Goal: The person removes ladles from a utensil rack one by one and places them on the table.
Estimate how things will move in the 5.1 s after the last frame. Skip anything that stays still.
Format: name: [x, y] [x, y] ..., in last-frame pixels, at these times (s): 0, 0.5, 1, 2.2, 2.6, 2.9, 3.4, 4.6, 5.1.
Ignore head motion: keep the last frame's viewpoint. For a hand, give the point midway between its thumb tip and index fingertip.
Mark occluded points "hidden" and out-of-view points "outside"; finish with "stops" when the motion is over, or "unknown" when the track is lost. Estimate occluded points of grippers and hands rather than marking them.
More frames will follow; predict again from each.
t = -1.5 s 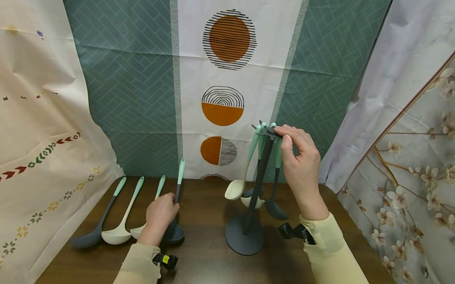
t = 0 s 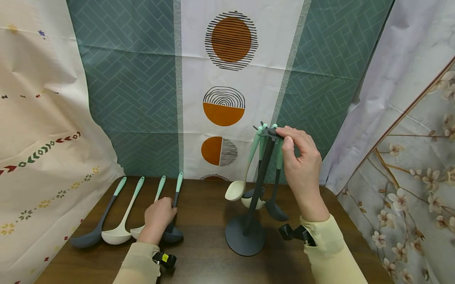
cream ladle with mint handle: [247, 167] [247, 167] [247, 167] [247, 167] [247, 167] [247, 167] [247, 167] [240, 175] [241, 177]
left hand: [172, 211] [172, 213] [173, 214] [189, 195] [208, 188] [220, 187] [233, 184] [239, 186] [239, 189]

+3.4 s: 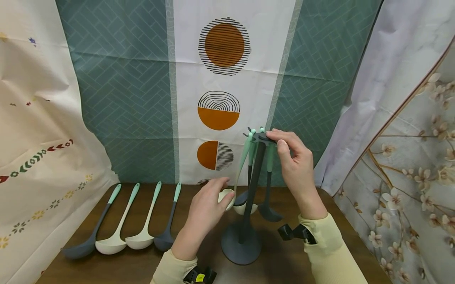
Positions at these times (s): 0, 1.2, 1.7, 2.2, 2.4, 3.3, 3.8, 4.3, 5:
cream ladle with mint handle: [237, 176] [236, 180] [236, 182] [235, 184] [235, 184] [238, 185] [238, 187] [237, 188] [231, 183]
dark grey utensil rack: [252, 195] [251, 196] [253, 197] [253, 197] [253, 197] [256, 197] [258, 198] stops
left hand: [230, 189] [236, 191] [236, 194] [236, 195] [236, 196] [237, 199] [238, 199] [237, 200] [232, 195]

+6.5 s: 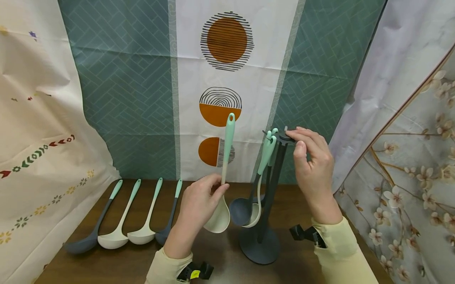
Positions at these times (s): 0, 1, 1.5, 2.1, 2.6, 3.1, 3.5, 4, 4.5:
cream ladle with mint handle: [224, 176] [225, 186] [216, 190] [212, 194] [209, 197] [206, 200] [204, 203] [202, 206] [200, 207]
left hand: [225, 189] [211, 196] [207, 199] [203, 203] [201, 206] [199, 208] [198, 210] [196, 213] [195, 214]

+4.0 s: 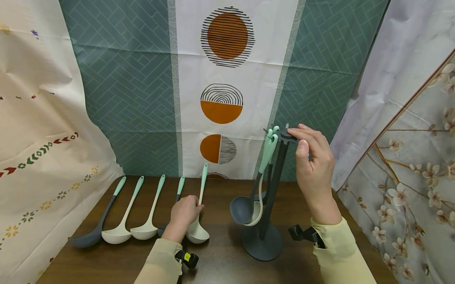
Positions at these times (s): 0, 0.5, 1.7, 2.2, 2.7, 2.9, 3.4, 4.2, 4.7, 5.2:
cream ladle with mint handle: [200, 202] [198, 203] [196, 207] [188, 209] stops
left hand: [198, 209] [196, 210] [194, 213] [199, 201] [214, 191] [221, 188] [239, 186] [251, 190] [254, 191] [254, 193]

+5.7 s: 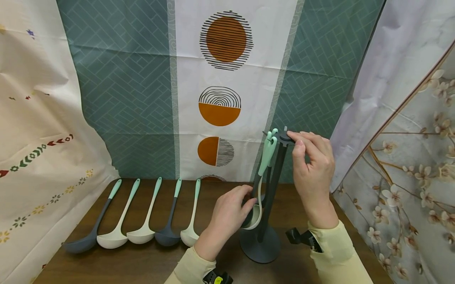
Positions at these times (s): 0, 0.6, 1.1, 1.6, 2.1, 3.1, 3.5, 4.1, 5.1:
dark grey ladle with mint handle: [255, 185] [254, 185] [252, 184] [251, 183] [250, 183] [240, 180] [237, 179] [230, 177] [224, 182]
left hand: [254, 197] [252, 198] [251, 197] [250, 196] [247, 194] [239, 192] [236, 192] [230, 192] [222, 196]

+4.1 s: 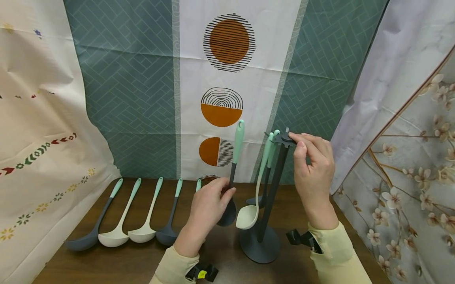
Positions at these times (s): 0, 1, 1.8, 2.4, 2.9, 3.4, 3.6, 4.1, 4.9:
dark grey ladle with mint handle: [232, 177] [225, 182] [222, 190] [221, 196] [219, 200] [218, 203] [217, 204] [216, 207] [213, 213]
left hand: [231, 192] [223, 196] [220, 203] [218, 208] [216, 212] [215, 215] [215, 217] [214, 218] [211, 221]

